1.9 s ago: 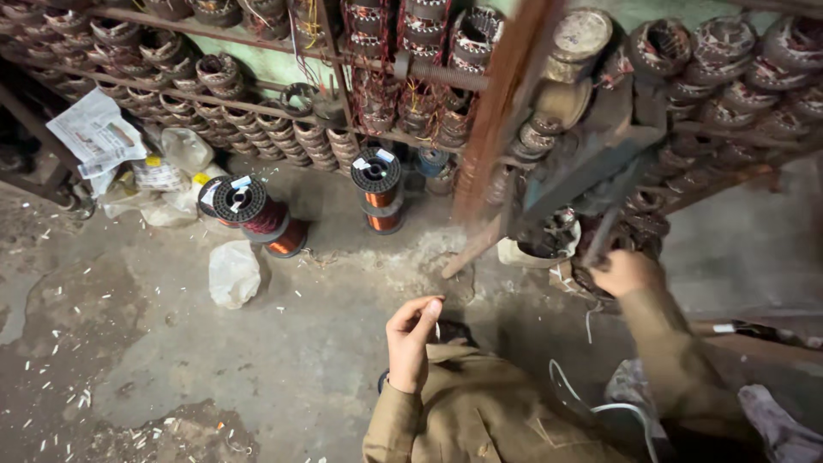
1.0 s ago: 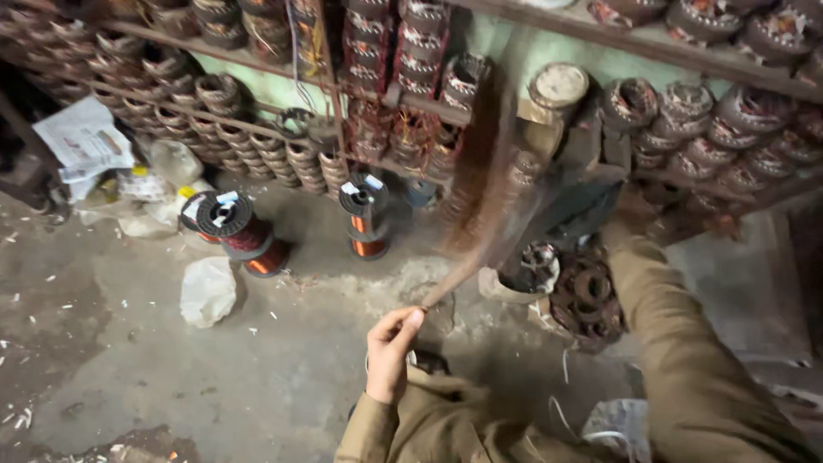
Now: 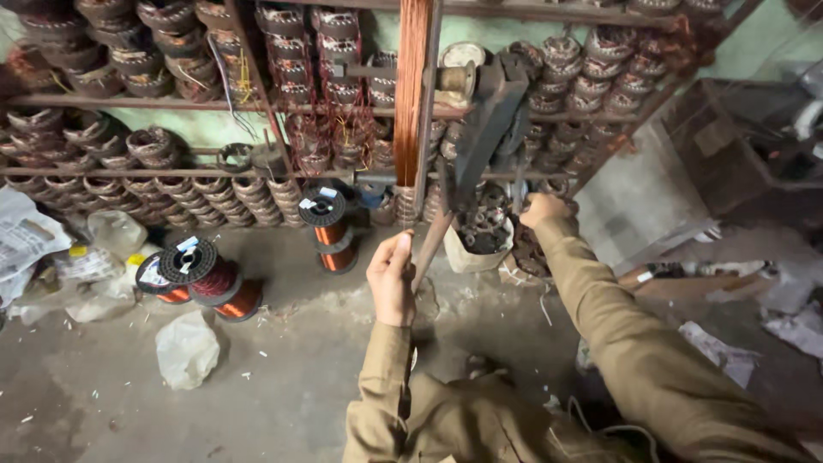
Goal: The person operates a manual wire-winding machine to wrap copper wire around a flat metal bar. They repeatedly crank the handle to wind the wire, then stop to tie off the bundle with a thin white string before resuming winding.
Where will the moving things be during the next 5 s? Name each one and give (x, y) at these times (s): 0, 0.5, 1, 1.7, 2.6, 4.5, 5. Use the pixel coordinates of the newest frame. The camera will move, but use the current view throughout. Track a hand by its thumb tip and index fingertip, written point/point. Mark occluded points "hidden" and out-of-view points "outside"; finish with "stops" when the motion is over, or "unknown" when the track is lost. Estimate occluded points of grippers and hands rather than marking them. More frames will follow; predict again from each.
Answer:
left hand: (405, 241)/(411, 235) (399, 273)/(400, 270) (388, 240)/(384, 236) (433, 135)/(419, 115) (417, 132)/(419, 115) unknown
right hand: (515, 209)/(525, 195) (418, 195)/(396, 202) (416, 214)/(400, 236) (433, 223)/(415, 243) (431, 227)/(419, 246) (721, 122)/(715, 139) (767, 46)/(757, 53)

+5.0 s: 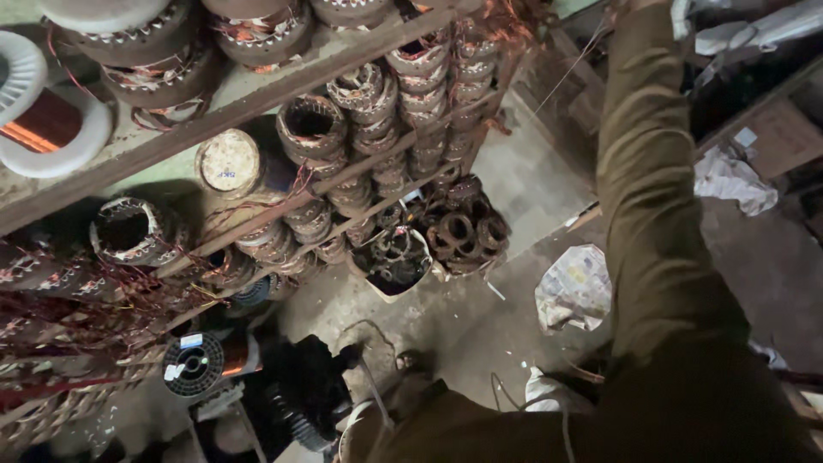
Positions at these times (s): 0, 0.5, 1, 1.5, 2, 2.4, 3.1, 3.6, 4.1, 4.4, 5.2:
metal winding bar with copper wire coil: hidden hidden (123, 318) (165, 440) (180, 448) (168, 435) stops
thin white string: (568, 67) (664, 151) (616, 392) outside outside outside outside outside outside (345, 438) outside
right hand: outside (566, 277)/(557, 283) (524, 448)/(508, 447) outside outside outside outside outside (418, 448)/(397, 427) (512, 396)/(509, 407) outside

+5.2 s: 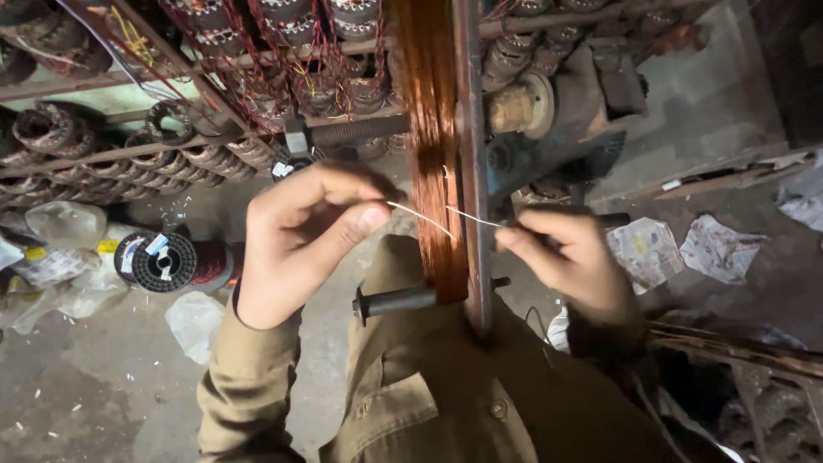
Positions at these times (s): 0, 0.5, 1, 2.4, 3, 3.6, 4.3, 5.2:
thin white string: (473, 217) (481, 193) (464, 181) (419, 178) (424, 182) (450, 211) (445, 190) (418, 169)
left hand: (384, 217)/(381, 205) (440, 204)/(448, 181) (449, 224)/(448, 201) (407, 190)/(403, 172) (380, 218)/(361, 202) (395, 181)/(406, 175) (422, 190)/(431, 168) (436, 205)/(410, 117)
right hand: (494, 233)/(490, 227) (610, 199)/(558, 227) (526, 133)/(513, 177) (422, 176)/(431, 178) (452, 179)/(468, 174) (452, 214)/(457, 219) (458, 203)/(461, 204) (420, 170)/(432, 163)

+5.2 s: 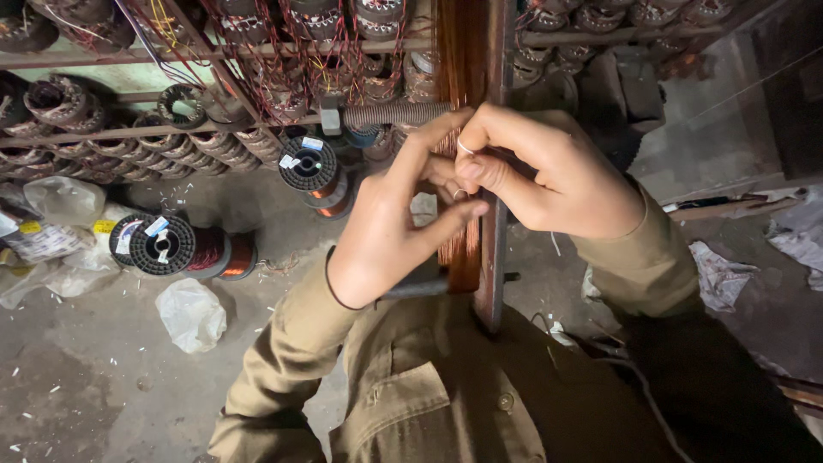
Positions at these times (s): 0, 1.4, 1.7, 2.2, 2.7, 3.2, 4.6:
thin white string: (460, 167) (469, 189) (470, 191) (482, 207) (510, 200) (486, 212) (446, 172)
left hand: (472, 205)/(459, 114) (452, 196)/(458, 174) (444, 203)/(443, 188) (435, 199)/(439, 194) (439, 191)/(426, 181) (435, 204)/(431, 202) (406, 213)/(399, 211)
right hand: (464, 168)/(476, 162) (471, 200)/(490, 189) (478, 199)/(497, 195) (507, 208)/(569, 227) (602, 283)/(594, 224) (676, 58)/(678, 38) (460, 220)/(448, 208)

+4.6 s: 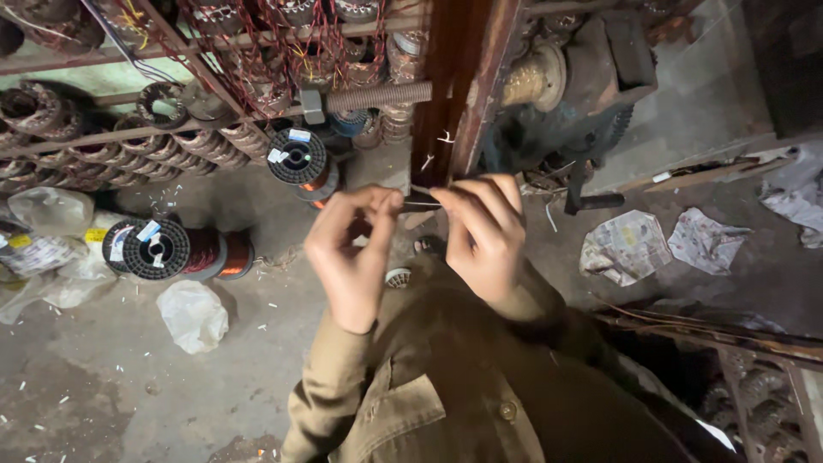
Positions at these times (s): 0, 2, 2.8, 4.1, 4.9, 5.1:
metal winding bar with copper wire coil: (460, 90) (460, 90) (450, 155) (424, 129) (435, 46) (439, 67)
metal crank handle: (595, 202) (595, 202) (595, 202) (595, 202) (595, 202) (618, 142)
right hand: (452, 201)/(439, 189) (760, 266)/(795, 248) (562, 356)/(530, 268) (487, 208)/(460, 167) (583, 171)/(605, 126) (616, 113)/(633, 88)

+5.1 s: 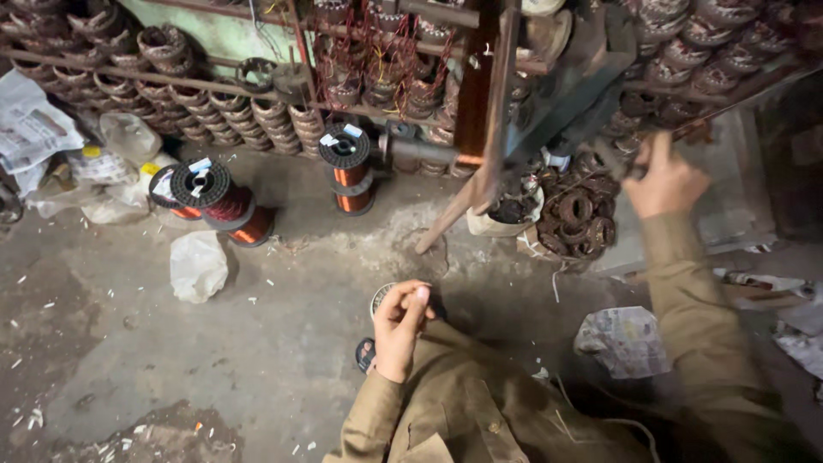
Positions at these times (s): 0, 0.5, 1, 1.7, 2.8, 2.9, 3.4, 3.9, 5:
metal winding bar with copper wire coil: (489, 90) (567, 73) (488, 106) (488, 106) (487, 65) (478, 79) (486, 70) (536, 34) (490, 24)
metal crank handle: (624, 165) (670, 95) (647, 73) hidden (668, 91) (656, 80) (632, 140) (611, 194) (597, 205)
left hand: (423, 294)/(427, 288) (421, 272)/(423, 267) (428, 274)/(429, 269) (417, 309)/(420, 304) (420, 259)/(423, 258) (422, 255)/(424, 253) (419, 284)/(420, 281) (423, 282)/(424, 279) (419, 279)/(418, 276)
right hand: (630, 163)/(648, 142) (663, 103)/(675, 101) (630, 80)/(636, 61) (562, 123)/(568, 119) (661, 92)/(670, 93) (650, 77)/(664, 76) (546, 110)/(555, 110) (612, 197)/(619, 186) (594, 211)/(605, 205)

